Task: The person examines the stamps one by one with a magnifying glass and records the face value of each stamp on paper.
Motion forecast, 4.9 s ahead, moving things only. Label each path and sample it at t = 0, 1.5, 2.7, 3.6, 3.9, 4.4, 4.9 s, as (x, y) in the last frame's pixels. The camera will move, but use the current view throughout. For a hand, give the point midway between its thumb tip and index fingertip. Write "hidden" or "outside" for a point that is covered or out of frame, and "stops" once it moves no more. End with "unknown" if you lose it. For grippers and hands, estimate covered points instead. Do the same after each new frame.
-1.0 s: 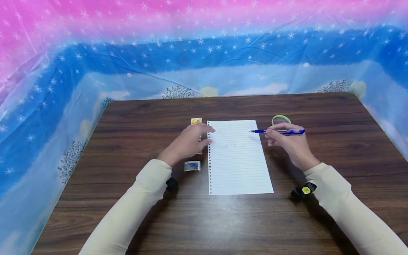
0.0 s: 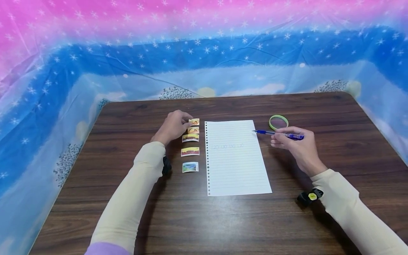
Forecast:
blue ballpoint pen: (279, 134) (276, 146) (271, 149) stops
green magnifying glass: (282, 128) (282, 128) (282, 128) (282, 129) (282, 129) (282, 125) (262, 111)
right hand: (268, 133) (270, 147) (276, 142) (287, 137) (287, 135) (285, 133) (266, 118)

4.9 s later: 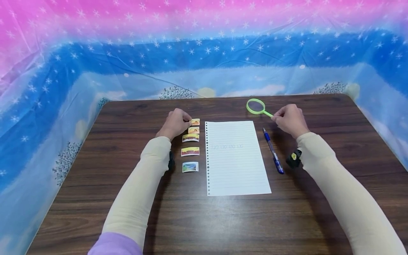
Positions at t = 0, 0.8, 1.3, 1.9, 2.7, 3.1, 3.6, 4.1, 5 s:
green magnifying glass: (263, 111) (214, 115) (206, 120) (207, 120) (240, 114) (268, 120) (288, 131) (288, 136) (288, 138)
right hand: (266, 119) (221, 121) (214, 125) (217, 126) (248, 120) (273, 127) (291, 139) (292, 144) (290, 145)

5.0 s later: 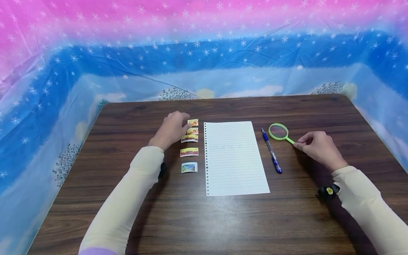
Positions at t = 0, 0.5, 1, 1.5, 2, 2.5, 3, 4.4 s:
blue ballpoint pen: (272, 151) (272, 151) (272, 151) (272, 150) (271, 149) (274, 145) (275, 138) (275, 133)
left hand: (188, 122) (201, 134) (214, 151) (225, 166) (227, 173) stops
right hand: (288, 145) (280, 144) (267, 148) (262, 150) (263, 151) (267, 146) (268, 139) (268, 133)

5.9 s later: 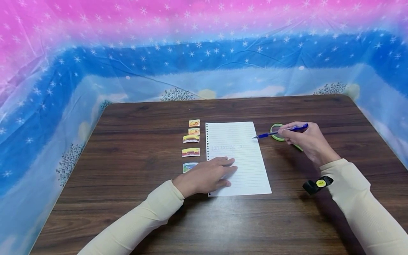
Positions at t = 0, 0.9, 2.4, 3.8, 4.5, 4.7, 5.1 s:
blue ballpoint pen: (280, 132) (284, 130) (274, 137) stops
right hand: (271, 130) (265, 131) (251, 140) (253, 140) stops

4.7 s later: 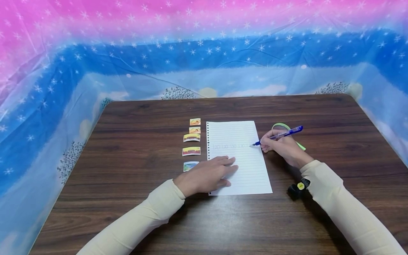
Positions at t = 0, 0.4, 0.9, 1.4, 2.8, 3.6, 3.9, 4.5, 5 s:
right hand: (255, 140) (256, 139) (256, 138) (257, 139) (255, 137) (266, 130) (269, 130) (273, 132) (273, 140)

